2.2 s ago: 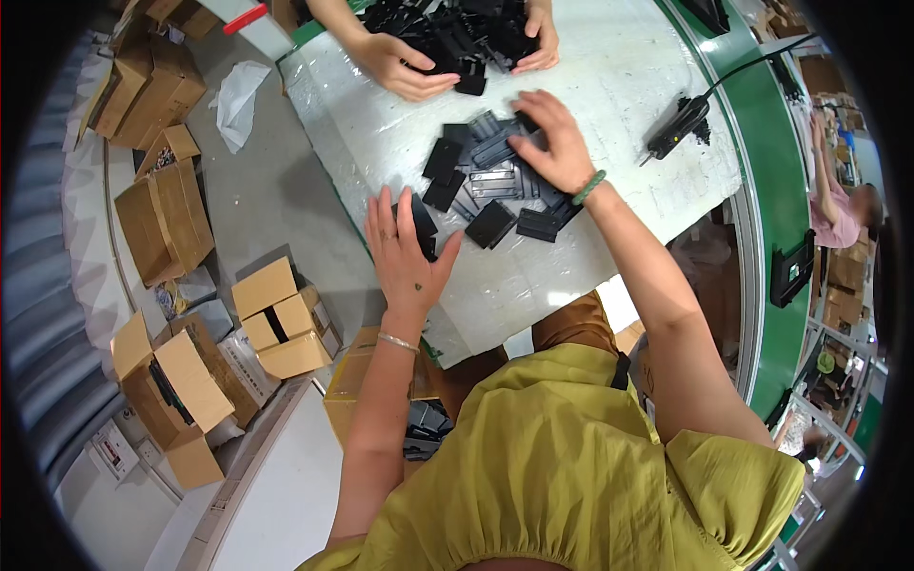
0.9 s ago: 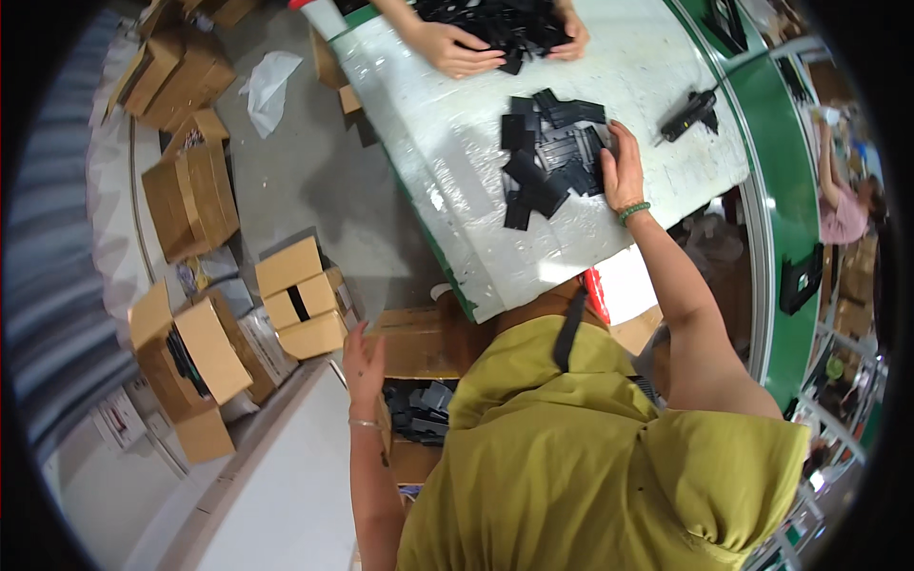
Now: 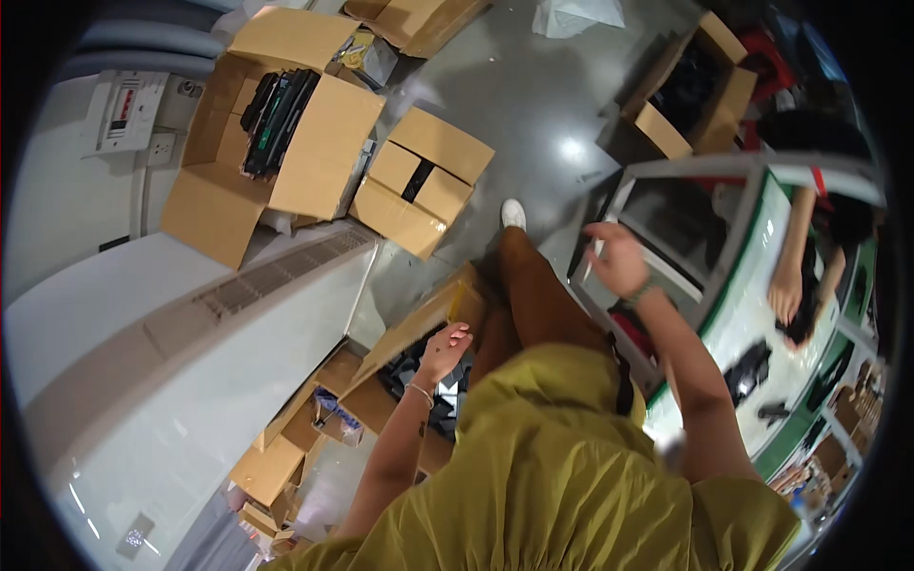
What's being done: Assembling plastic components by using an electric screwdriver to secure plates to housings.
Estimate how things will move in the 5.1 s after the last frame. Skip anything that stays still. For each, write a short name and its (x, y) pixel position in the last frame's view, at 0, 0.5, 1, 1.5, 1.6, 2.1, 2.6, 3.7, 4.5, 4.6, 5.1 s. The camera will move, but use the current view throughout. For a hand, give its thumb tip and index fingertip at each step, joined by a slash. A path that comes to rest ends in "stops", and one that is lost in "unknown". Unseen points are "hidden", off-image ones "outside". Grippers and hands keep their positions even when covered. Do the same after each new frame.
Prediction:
cardboard box of black plates: (418, 183) (418, 175) (422, 199) (475, 191) (475, 182) (486, 180) stops
handful of black plastic plates: hidden hidden hidden hidden hidden hidden (486, 195) (487, 189) (481, 181) (477, 175) (495, 158)
left hand: (469, 335)/(467, 325) (416, 199)/(414, 196) (421, 270)/(419, 253) (445, 235)/(430, 205) (438, 208)/(414, 186) (462, 187)/(451, 166) (481, 188)/(451, 176) (491, 183)/(488, 180) (472, 175)/(469, 175) (468, 169)/(465, 169) (490, 153)/(491, 150)
right hand: (592, 249)/(590, 233) (428, 191)/(423, 187) (469, 230)/(471, 232) (559, 243)/(546, 231) (571, 257)/(559, 244) (516, 195)/(540, 186) (499, 194)/(518, 177) (495, 174)/(504, 175) (479, 174)/(488, 166) (476, 170)/(486, 160) (504, 155)/(530, 136)

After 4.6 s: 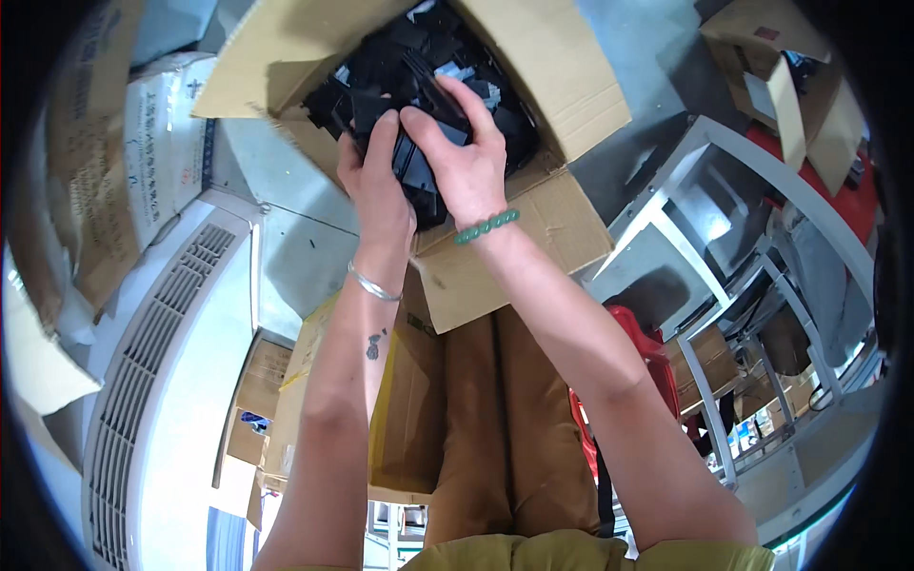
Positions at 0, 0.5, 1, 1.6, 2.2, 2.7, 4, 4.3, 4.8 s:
handful of black plastic plates: (411, 128) hidden (762, 566) (773, 499) (775, 498) (767, 509) hidden hidden hidden

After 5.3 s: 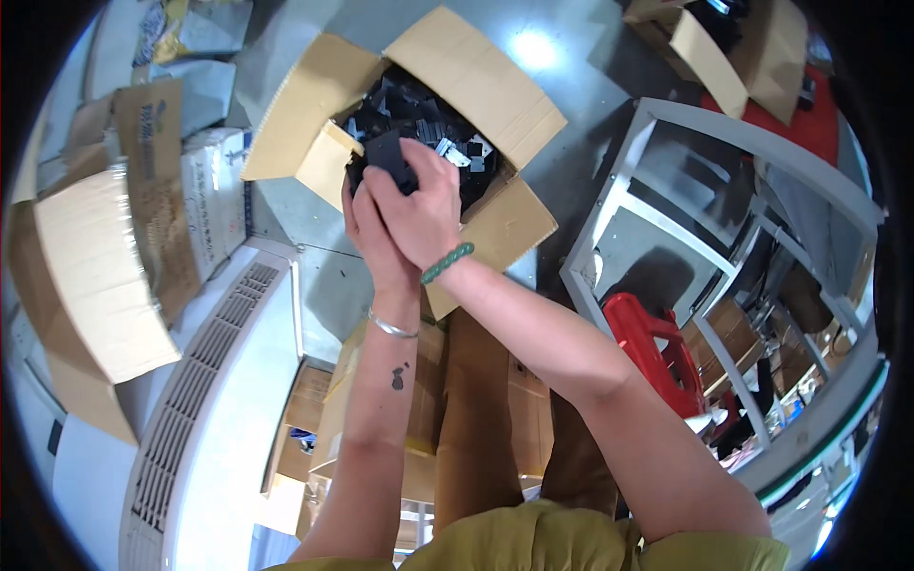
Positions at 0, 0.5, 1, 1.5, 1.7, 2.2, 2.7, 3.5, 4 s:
black electric screwdriver: (786, 441) (786, 441) (786, 441) (786, 441) (786, 441) (786, 441) (786, 441) (787, 436) (785, 494)
handful of black plastic plates: (386, 161) hidden (810, 485) (804, 454) (802, 452) hidden hidden hidden hidden
left hand: (361, 190)/(366, 168) (807, 480)/(832, 415) (808, 496)/(820, 460) (803, 467)/(815, 434) (794, 468)/(811, 442) (707, 509)/(726, 508) (703, 479)/(717, 472) (666, 488)/(684, 487) (672, 492)/(696, 482)

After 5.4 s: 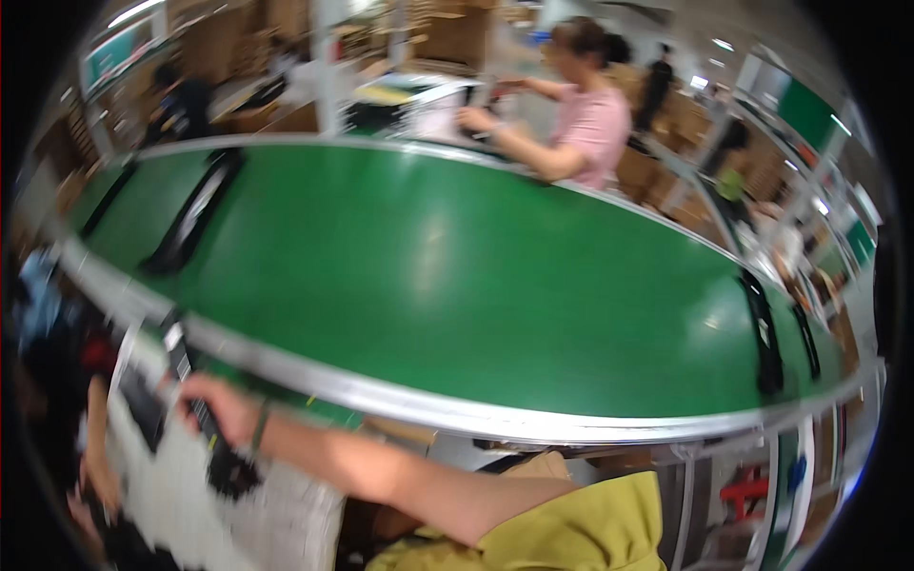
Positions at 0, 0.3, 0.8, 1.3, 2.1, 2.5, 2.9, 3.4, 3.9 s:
black electric screwdriver: (193, 385) (236, 358) (240, 361) (224, 387) (195, 448) (210, 497) (226, 523) (255, 555) (240, 522)
black plastic housing: hidden (107, 479) (139, 506) (143, 504) outside outside stops
left hand: outside outside (181, 529)/(159, 521) (168, 513)/(136, 507) outside/(226, 550) (239, 554)/(231, 555) (246, 566)/(236, 566) outside outside
right hand: (183, 385)/(166, 379) (221, 339)/(200, 337) (224, 342)/(202, 342) (201, 386)/(169, 368) (172, 483)/(154, 458) (180, 550)/(134, 529) outside/(150, 562) outside outside/(168, 562)

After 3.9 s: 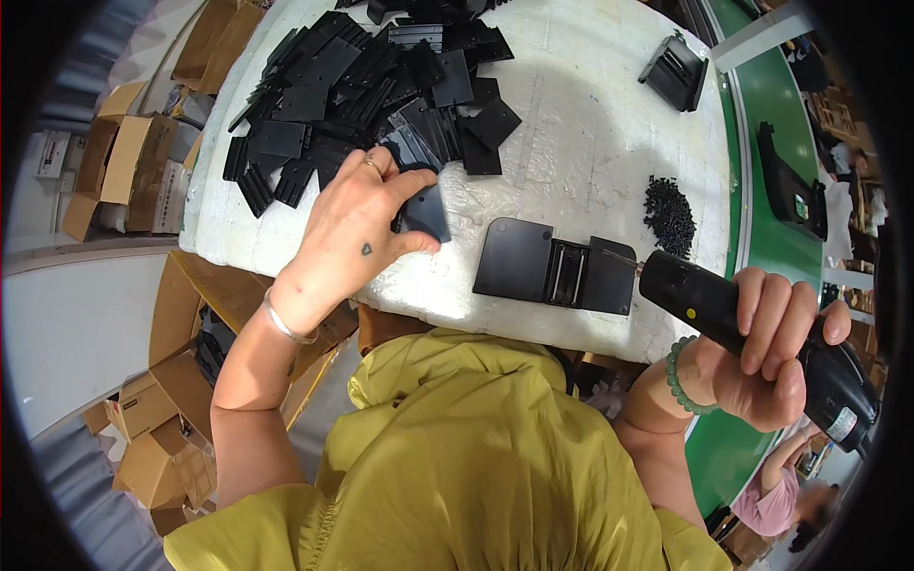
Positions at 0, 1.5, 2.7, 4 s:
black electric screwdriver: (750, 335) (740, 332) (691, 310) (778, 378)
black plastic housing: (557, 268) (581, 274) (564, 282) (558, 246)
black plastic plate with screw holes: (427, 211) (575, 273) (567, 282) hidden
left hand: (425, 245)/(429, 177) (555, 274)/(583, 236) (562, 285)/(571, 250) (638, 298)/(638, 279)
right hand: (786, 377)/(832, 330) (779, 377)/(820, 328) (655, 322)/(715, 273) (802, 431)/(841, 387)

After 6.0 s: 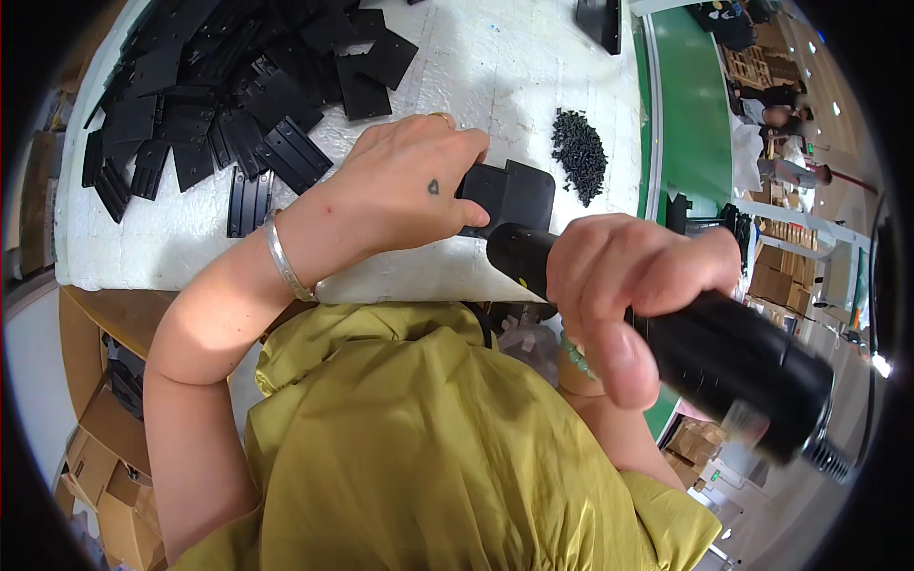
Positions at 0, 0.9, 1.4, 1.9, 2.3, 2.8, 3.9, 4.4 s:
black electric screwdriver: (657, 321) (685, 321) (617, 205) (668, 216) (719, 294) (712, 247) (761, 272) (740, 301)
black plastic housing: (478, 200) (584, 352) (46, 229) (72, 216) stops
black plastic plate with screw holes: (483, 197) (146, 199) (50, 226) hidden hidden hidden hidden hidden
black plastic housing: hidden outside outside outside outside (506, 189) (473, 223) (473, 223)
left hand: (470, 213)/(468, 159) (403, 337)/(454, 225) (53, 263)/(54, 248) (198, 41)/outside outside (435, 226)/(499, 133) (600, 164)/(608, 151) (566, 183)/(588, 161)
right hand: (585, 333)/(664, 291) (619, 360)/(659, 237) (629, 197)/(611, 119) (663, 206)/(658, 158) (727, 287)/(736, 238) (716, 232)/(732, 207) (782, 284)/(812, 251) (754, 341)/(792, 309)

